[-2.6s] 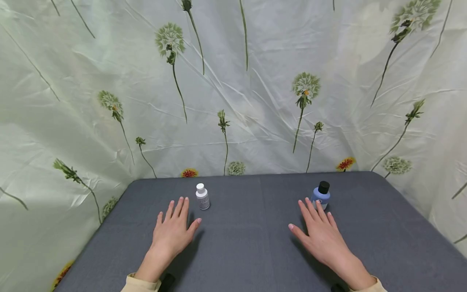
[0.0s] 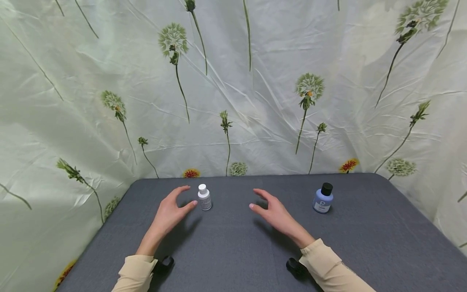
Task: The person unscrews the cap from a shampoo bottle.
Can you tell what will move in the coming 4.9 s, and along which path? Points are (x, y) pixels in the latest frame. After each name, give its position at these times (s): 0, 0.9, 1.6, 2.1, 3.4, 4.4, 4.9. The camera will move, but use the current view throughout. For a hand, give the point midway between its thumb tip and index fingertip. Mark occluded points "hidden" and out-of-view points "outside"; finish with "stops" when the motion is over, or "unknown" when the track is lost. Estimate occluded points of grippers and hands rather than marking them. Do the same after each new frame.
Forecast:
white screw cap: (202, 188) (202, 188) (202, 188) (202, 188) (203, 188) (206, 186) (213, 186)
left hand: (190, 196) (192, 191) (194, 190) (197, 189) (201, 188) (204, 186) (211, 186)
right hand: (249, 198) (231, 197) (217, 198) (211, 198) (201, 199) (204, 199) (210, 199)

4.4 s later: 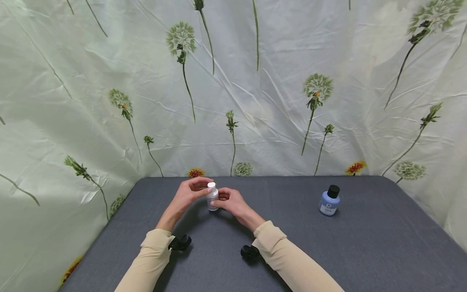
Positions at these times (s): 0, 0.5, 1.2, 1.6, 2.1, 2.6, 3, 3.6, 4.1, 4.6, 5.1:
small white shampoo bottle: (213, 200) (219, 200) (233, 200) (245, 201) (255, 203) (261, 207) (264, 211) (265, 217) (265, 221) stops
white screw cap: (212, 186) (218, 186) (231, 186) (243, 186) (254, 188) (260, 192) (263, 195) (265, 200) (264, 205) stops
left hand: (210, 186) (216, 186) (231, 187) (242, 187) (254, 189) (261, 193) (263, 197) (265, 203) (264, 206) (264, 207) (267, 211)
right hand: (209, 198) (215, 199) (229, 198) (240, 199) (251, 201) (258, 205) (260, 208) (262, 213) (262, 218) stops

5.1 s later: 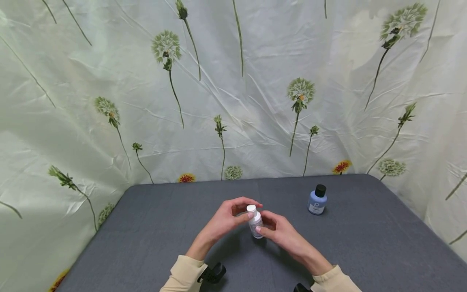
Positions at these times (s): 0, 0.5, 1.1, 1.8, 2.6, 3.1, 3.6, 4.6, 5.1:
small white shampoo bottle: (256, 225) (256, 223) (258, 221) (260, 217) stops

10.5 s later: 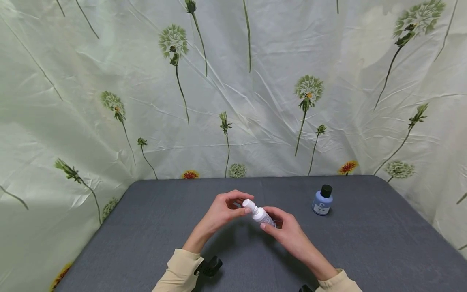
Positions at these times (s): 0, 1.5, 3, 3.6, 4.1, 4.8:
small white shampoo bottle: (264, 219) (264, 217) (264, 218) (263, 217) (260, 214) (256, 206)
white screw cap: (249, 205) (247, 204) (243, 213) (239, 215) (236, 214) (229, 209)
left hand: (250, 206) (249, 207) (243, 218) (239, 220) (236, 219) (228, 213)
right hand: (258, 218) (260, 215) (259, 216) (258, 215) (255, 212) (253, 205)

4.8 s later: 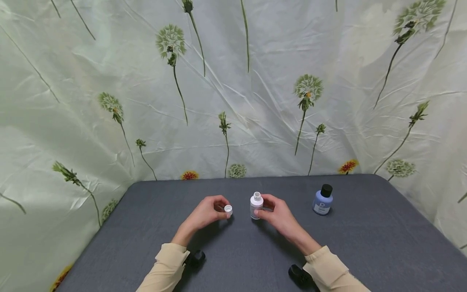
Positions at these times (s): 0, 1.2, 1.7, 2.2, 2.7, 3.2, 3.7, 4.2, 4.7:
small white shampoo bottle: (256, 207) (244, 197) (240, 197) stops
white screw cap: (228, 210) (220, 200) (217, 201) (215, 202) (215, 203) (215, 202) (215, 203) (215, 203) hidden
left hand: (228, 214) (218, 205) (215, 205) (213, 207) (213, 207) (213, 207) (208, 205) (210, 206) (229, 207)
right hand: (252, 206) (241, 196) (236, 197) (234, 197) (235, 198) (235, 200) (238, 199) (248, 200) (253, 202)

